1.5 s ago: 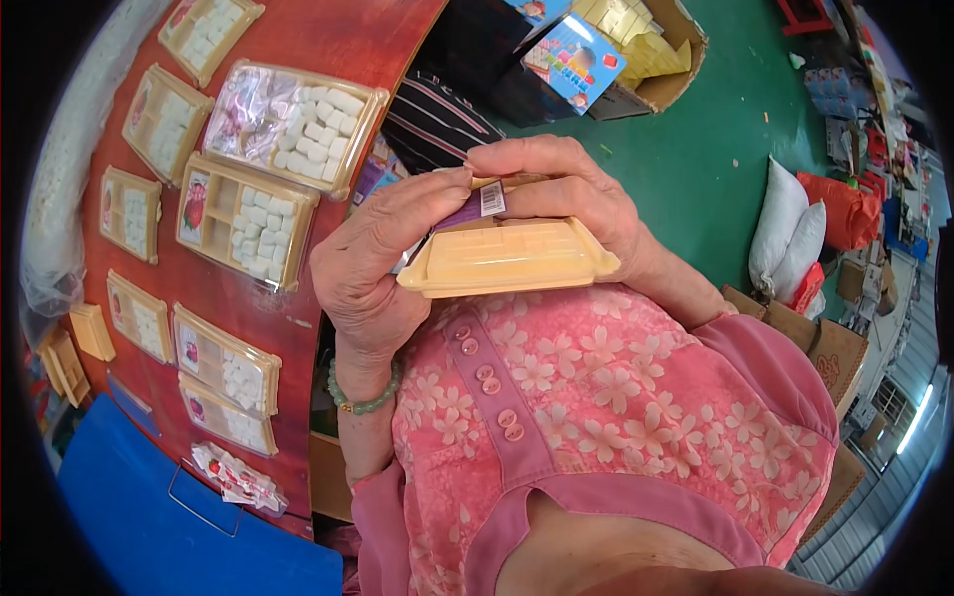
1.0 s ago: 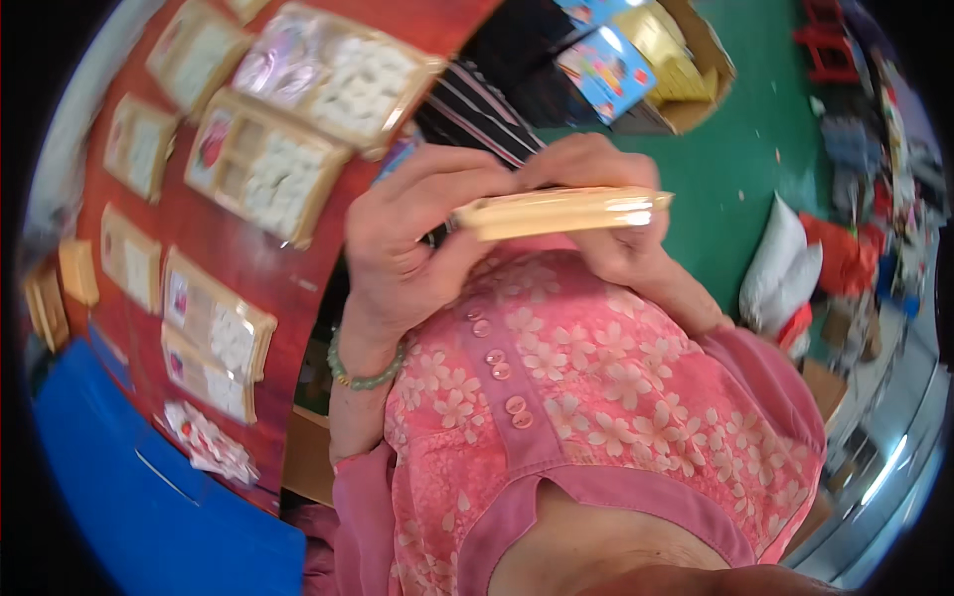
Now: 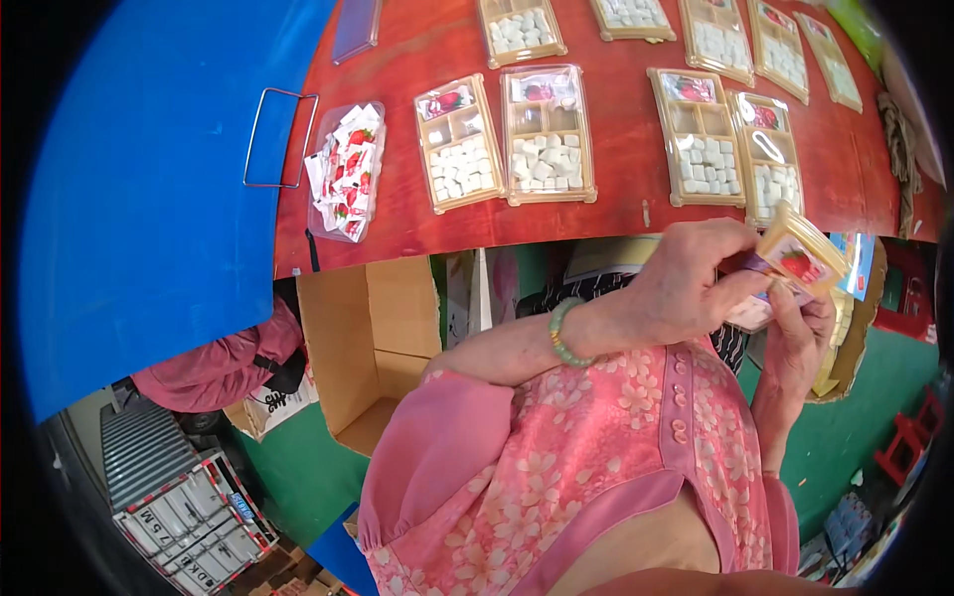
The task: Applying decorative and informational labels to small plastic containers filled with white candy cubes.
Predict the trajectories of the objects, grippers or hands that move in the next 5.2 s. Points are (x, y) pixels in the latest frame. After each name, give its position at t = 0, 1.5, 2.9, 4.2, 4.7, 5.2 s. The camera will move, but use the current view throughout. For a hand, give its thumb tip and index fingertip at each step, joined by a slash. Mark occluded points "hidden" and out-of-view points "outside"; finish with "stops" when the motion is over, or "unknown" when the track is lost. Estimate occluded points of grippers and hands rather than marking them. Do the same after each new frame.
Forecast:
beige candy container with purple label: (784, 268) (370, 39) (391, 77) stops
beige candy container: (768, 153) (803, 179) (794, 205) stops
yellow backing sheet of labels: (611, 256) (611, 256) (621, 229) (636, 250) (645, 251) (659, 244)
purple label strip: hidden hidden hidden (672, 240) (696, 252) (713, 252)
left hand: (756, 285)/(755, 259) (426, 93)/(408, 63) (597, 172)/(596, 176) (658, 267)/(662, 240) (666, 276)/(677, 260) (681, 279)/(684, 273)
right hand: (779, 293)/(784, 263) (831, 242)/(826, 240) (684, 280)/(701, 248) (695, 277)/(696, 265) (693, 295)/(699, 272) (701, 301)/(710, 280)

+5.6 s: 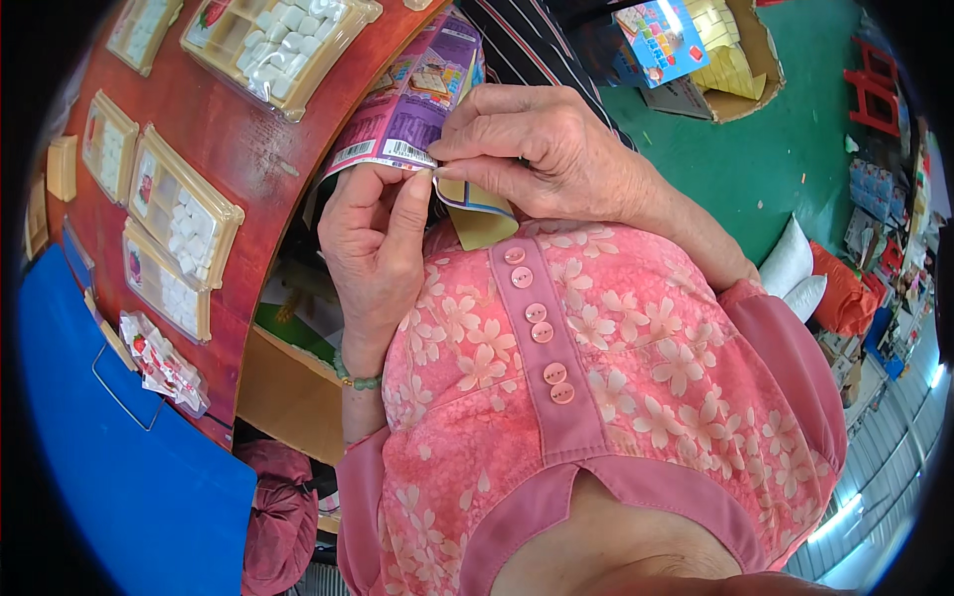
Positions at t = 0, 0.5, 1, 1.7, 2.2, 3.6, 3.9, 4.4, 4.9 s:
yellow backing sheet of labels: (420, 119) (434, 102) (443, 96) (442, 100) (420, 124) (424, 49) stops
purple label strip: (425, 104) (456, 88) (459, 76) (462, 66) (528, 6) (455, 96) (467, 114) outside outside
left hand: (420, 177)/(417, 175) (446, 167)/(439, 164) (454, 156)/(443, 155) (438, 166)/(431, 168) (370, 201)/(369, 198) (398, 188)/(405, 175) (388, 209)/(391, 191) (360, 89)/(332, 59) (378, 109)/(330, 23)
right hand: (459, 179)/(445, 154) (488, 166)/(469, 152) (500, 151)/(480, 136) (485, 118)/(483, 115) outside/(612, 4) (578, 44)/(552, 31) (571, 38)/(549, 46) outside outside

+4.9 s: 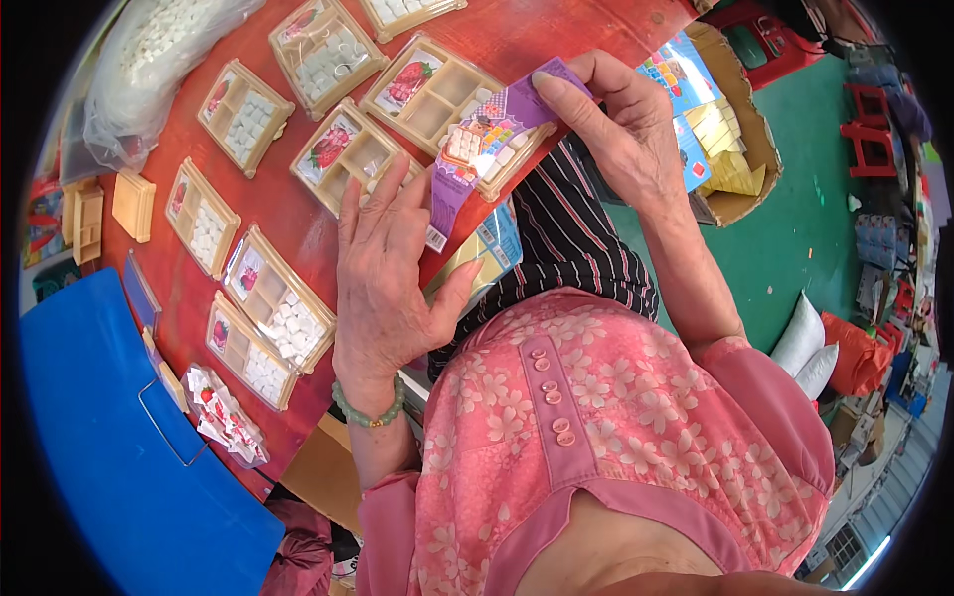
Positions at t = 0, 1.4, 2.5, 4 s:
beige candy container: (452, 110) (452, 110) (452, 110) (512, 151)
purple label strip: (489, 134) (430, 93) (440, 89) (506, 134)
left hand: (466, 261)/(435, 191) (394, 142)/(379, 181) (409, 137)/(382, 166) (469, 158)/(428, 168)
right hand: (544, 91)/(537, 93) (473, 44)/(502, 47) (482, 60)/(505, 37) (548, 184)/(513, 117)

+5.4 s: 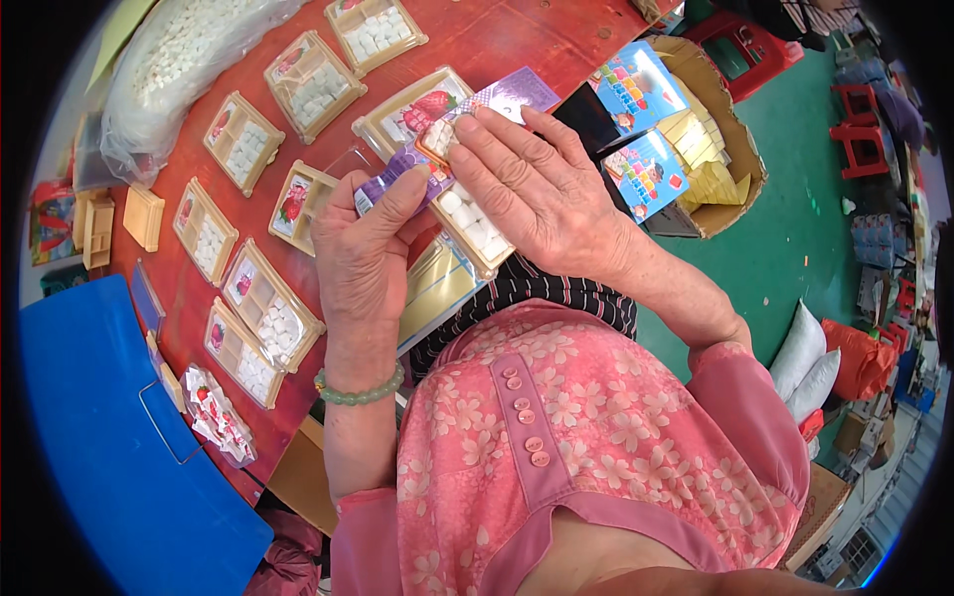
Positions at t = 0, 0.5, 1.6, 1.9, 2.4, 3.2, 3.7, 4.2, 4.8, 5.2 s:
beige candy container: (443, 171) (439, 191) (488, 220) (507, 240) (574, 352) (556, 236) (496, 311) (528, 346) (523, 330) (516, 330)
purple label strip: (444, 142) (426, 177) (478, 232) (483, 273) (493, 348) (463, 247) (501, 290) (515, 309) (527, 318) (365, 349)
left hand: (408, 176)/(394, 173) (405, 202)/(388, 212) (471, 261)/(440, 270) (489, 295)/(464, 279) (479, 369)/(494, 334) (440, 291)/(379, 267) (452, 306)/(442, 257) (476, 351)/(482, 312) (504, 352)/(517, 324) (505, 350)/(510, 324)
right hand: (490, 193)/(461, 148) (498, 280)/(461, 181) (533, 206)/(510, 167) (544, 237)/(514, 197) (592, 316)/(564, 319) (562, 260)/(551, 237) (538, 326)/(511, 294) (580, 354)/(536, 327) (540, 332)/(526, 293) (519, 356)/(517, 309)

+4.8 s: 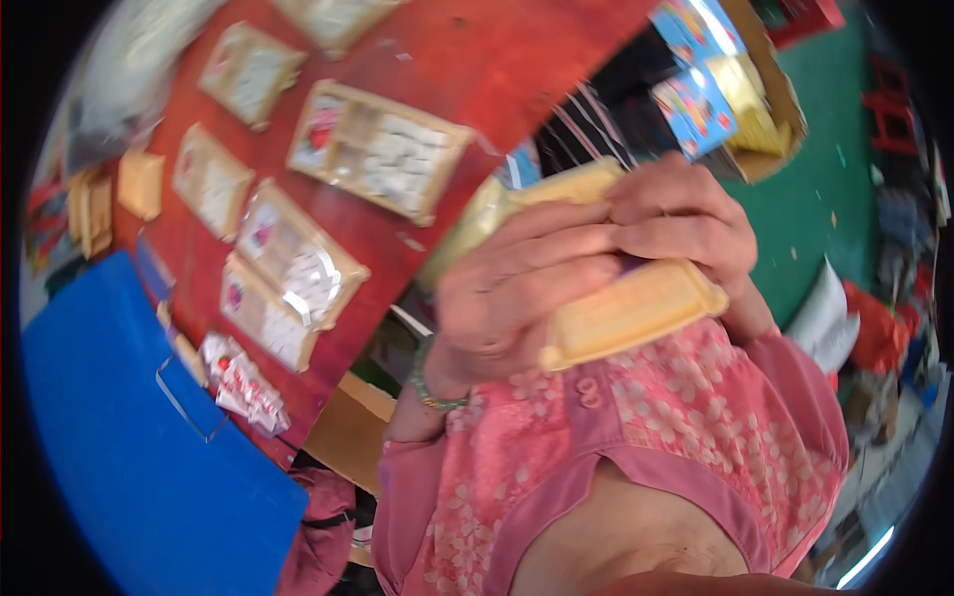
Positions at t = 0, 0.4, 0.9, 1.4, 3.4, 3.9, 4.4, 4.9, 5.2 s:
beige candy container: (614, 276) (637, 248) (265, 299) (172, 305) (175, 296) stops
beige candy container: (379, 149) (379, 149) (379, 149) (379, 149) (365, 160) (397, 150) (492, 139) (477, 150) (477, 150)
purple label strip: (629, 264) (477, 285) (275, 317) (168, 302) (169, 291) stops
left hand: (584, 298)/(605, 268) (586, 297)/(605, 269) (241, 332)/(224, 306) (147, 308)/(141, 319) (321, 172)/(291, 134) (372, 160)/(340, 116) (453, 97)/(391, 52) (464, 184)/(426, 139) (438, 268)/(417, 268)
right hand: (626, 277)/(613, 233) (608, 305)/(604, 251) (436, 338)/(351, 220) (488, 226)/(454, 147) (435, 216)/(394, 191) (459, 224)/(414, 195) (525, 155)/(496, 122) (567, 167)/(555, 115) (556, 212)/(548, 187)

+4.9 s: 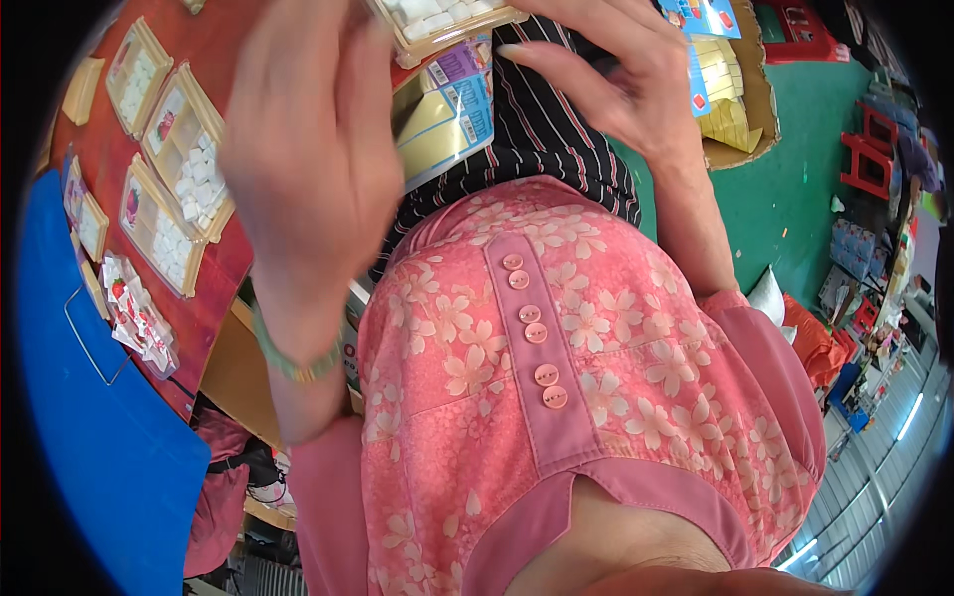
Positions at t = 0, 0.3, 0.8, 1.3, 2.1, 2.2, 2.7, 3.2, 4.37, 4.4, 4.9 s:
yellow backing sheet of labels: (444, 116) (444, 116) (415, 142) (423, 146) (434, 124) (432, 123) (433, 113) (448, 87) (444, 87) (443, 85) (436, 92)
left hand: (385, 41)/outside (352, 188)/(330, 189) (336, 117)/(345, 124) (356, 145)/(349, 116) (378, 157)/(380, 137) (369, 161)/(377, 143) (388, 162)/(395, 158) (408, 159)/(406, 155) (425, 157)/(423, 151) stops
right hand: (525, 50)/outside (498, 133)/(493, 105) (461, 148)/(446, 98) (494, 158)/(486, 119) (465, 154)/(461, 93) (468, 153)/(463, 93) (429, 143)/(415, 130) (434, 150)/(421, 137) (458, 152)/(447, 141) (455, 154)/(445, 140) (436, 142)/(434, 135)

